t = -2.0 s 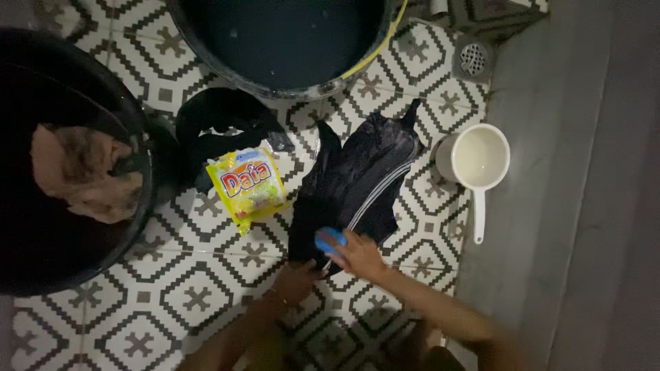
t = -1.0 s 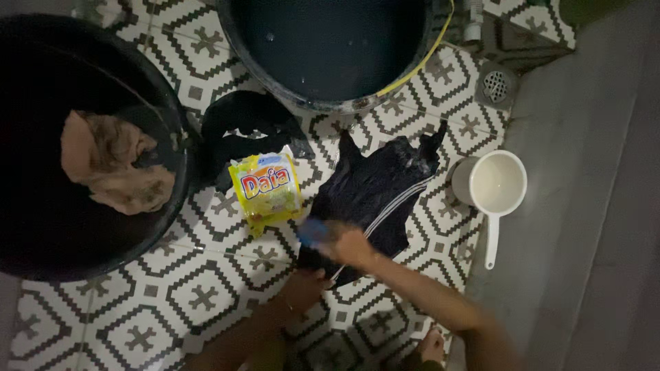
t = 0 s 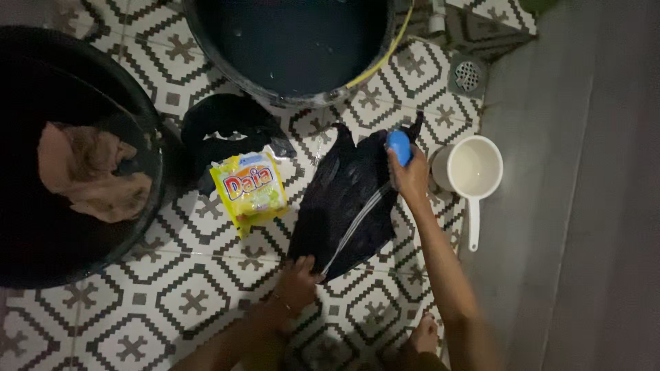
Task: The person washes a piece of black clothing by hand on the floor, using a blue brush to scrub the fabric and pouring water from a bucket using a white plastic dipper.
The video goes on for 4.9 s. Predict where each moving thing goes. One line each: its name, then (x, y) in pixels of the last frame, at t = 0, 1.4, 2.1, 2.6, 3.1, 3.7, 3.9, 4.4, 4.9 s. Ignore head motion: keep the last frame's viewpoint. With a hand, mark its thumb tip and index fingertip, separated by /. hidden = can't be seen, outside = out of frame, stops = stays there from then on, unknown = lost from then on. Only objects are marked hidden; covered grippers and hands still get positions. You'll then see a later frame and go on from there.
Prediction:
black garment with white stripes: (349, 198) (329, 185) (336, 171) (334, 173) (331, 172) (331, 165) (331, 171) (332, 191) (399, 149)
blue scrub brush: (400, 150) (369, 142) (319, 191) (314, 207) (310, 235) (329, 191) (377, 119) (392, 215) (442, 213)
left hand: (319, 289)/(319, 268) (294, 285)/(304, 257) (296, 283)/(304, 256) (297, 286)/(304, 259) (295, 287)/(303, 254) (293, 274)/(300, 248) (294, 271)/(301, 245) (352, 153)/(339, 124) (428, 125)/(424, 106)
right hand: (389, 152)/(406, 145) (349, 162)/(356, 147) (338, 156)/(343, 137) (327, 172)/(332, 156) (343, 182)/(353, 179) (333, 194)/(342, 183) (367, 126)/(379, 106) (388, 215)/(400, 195) (434, 213)/(453, 195)

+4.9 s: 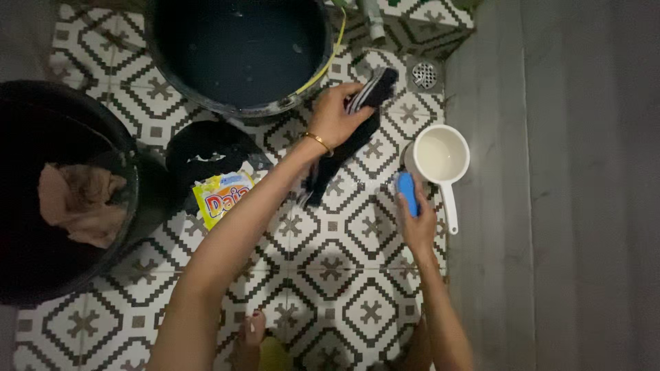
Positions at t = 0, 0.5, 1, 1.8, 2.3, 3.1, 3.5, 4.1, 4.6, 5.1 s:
black garment with white stripes: (351, 139) (334, 183) (331, 185) (329, 201) (328, 203) (328, 181) (327, 185) (328, 190) (335, 193) (333, 183)
blue scrub brush: (407, 194) (398, 194) (323, 240) (331, 156) (327, 155) (352, 203) (335, 204) (349, 158) (345, 143) (360, 198)
left hand: (369, 113)/(363, 97) (313, 240)/(320, 229) (298, 295)/(305, 265) (305, 284)/(308, 268) (304, 287)/(307, 270) (296, 291)/(305, 260) (297, 303)/(304, 264) (302, 281)/(307, 257) (301, 281)/(309, 259) (309, 250)/(311, 242)
right hand: (400, 195)/(415, 175) (391, 196)/(403, 176) (327, 244)/(331, 226) (324, 167)/(332, 149) (320, 169)/(329, 145) (341, 216)/(351, 200) (327, 217)/(333, 198) (333, 173)/(340, 153) (342, 148)/(349, 130) (360, 190)/(364, 190)

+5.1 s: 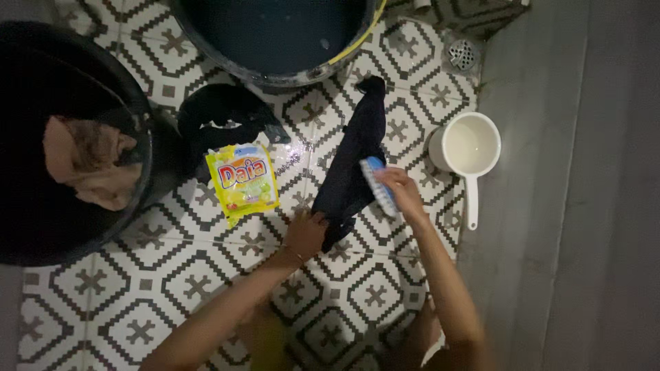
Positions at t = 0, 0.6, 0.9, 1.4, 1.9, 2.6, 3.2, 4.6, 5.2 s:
black garment with white stripes: (351, 165) (360, 159) (353, 169) (357, 181) (349, 181) (356, 178) (358, 177) (348, 193) (474, 113)
blue scrub brush: (378, 184) (393, 229) (370, 150) (413, 198) (387, 162) (352, 171) (337, 208) (411, 203) (429, 197)
left hand: (319, 232)/(322, 223) (358, 208)/(369, 192) (360, 207)/(374, 195) (328, 235)/(329, 221) (316, 261)/(323, 235) (318, 250)/(318, 230) (321, 258)/(322, 234) (371, 183)/(359, 163) (474, 144)/(452, 110)
right hand: (381, 178)/(384, 176) (383, 223)/(387, 216) (366, 146)/(385, 131) (415, 184)/(408, 192) (370, 177)/(376, 160) (347, 179)/(359, 159) (353, 193)/(357, 176) (406, 203)/(425, 186) (424, 197)/(445, 178)

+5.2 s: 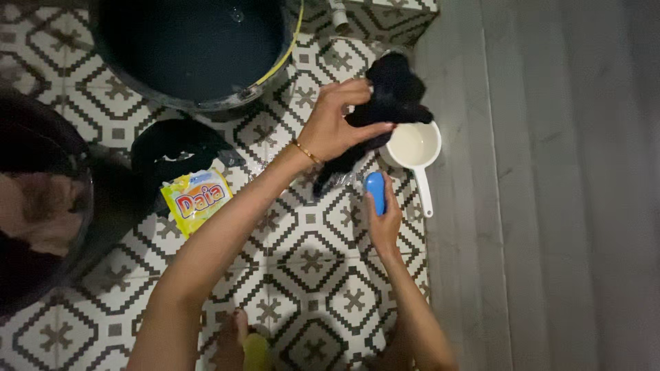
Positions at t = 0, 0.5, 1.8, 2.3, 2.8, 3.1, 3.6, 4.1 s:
black garment with white stripes: (379, 108) (331, 165) (315, 183) (315, 185) (318, 182) (308, 191) (311, 197) (316, 199)
blue scrub brush: (374, 194) (371, 202) (281, 234) (288, 212) (289, 226) (344, 145) (380, 204) (382, 225)
left hand: (384, 134)/(362, 109) (283, 239)/(296, 230) (277, 285)/(288, 255) (278, 285)/(291, 253) (279, 289)/(290, 255) (281, 293)/(288, 257) (304, 229)/(288, 193) (301, 210)/(296, 193)
right hand: (369, 194)/(386, 173) (364, 200)/(378, 181) (296, 206)/(303, 194) (288, 198)/(285, 184) (292, 205)/(290, 185) (333, 153)/(340, 133) (371, 208)/(385, 184) (409, 165)/(419, 168)

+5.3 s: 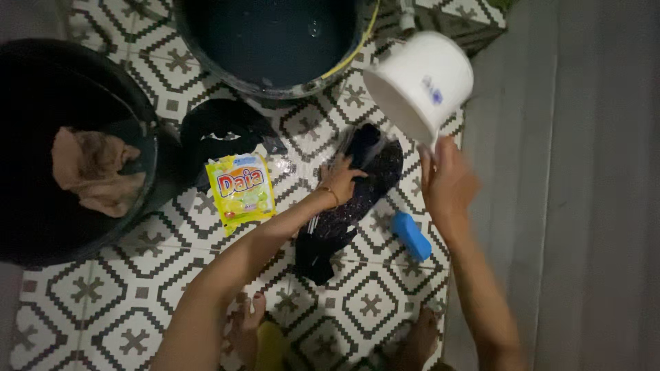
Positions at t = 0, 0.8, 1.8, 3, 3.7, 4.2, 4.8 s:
black garment with white stripes: (349, 204) (346, 198) (371, 194) (382, 159) (432, 140) (462, 104) (430, 141)
white plastic dipper: (419, 87) outside (442, 132) (393, 8) (298, 28) stops
left hand: (351, 183)/(362, 176) (336, 198)/(334, 188) (366, 183)/(367, 167) (392, 177)/(384, 159) (452, 101)/(453, 99) (475, 70)/(460, 63) (436, 104)/(423, 112)
right hand: (419, 148)/(430, 138) (350, 47)/(349, 53) (469, 168)/(482, 168) (420, 78)/(426, 76) (454, 125)/(422, 124) (449, 122)/(447, 103) (428, 143)/(447, 102)

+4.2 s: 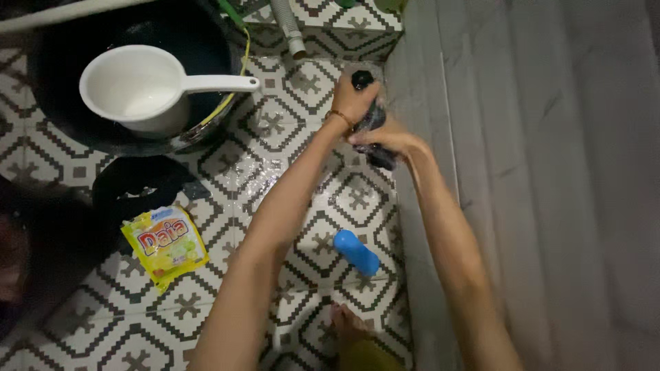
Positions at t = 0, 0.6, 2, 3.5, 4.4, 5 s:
black garment with white stripes: (371, 120) (346, 163) (267, 203) (282, 202) (265, 163) (290, 172)
white plastic dipper: (135, 89) (135, 89) (116, 82) (311, 145) (318, 127) (301, 117)
left hand: (375, 85)/(362, 80) (344, 125)/(337, 134) (273, 228)/(255, 219) (278, 169)/(278, 166) (303, 148)/(304, 145) (309, 183)/(294, 170)
right hand: (358, 142)/(357, 121) (338, 168)/(348, 124) (192, 100)/(212, 109) (353, 178)/(376, 172) (361, 171)/(385, 161) (345, 161)/(361, 148)

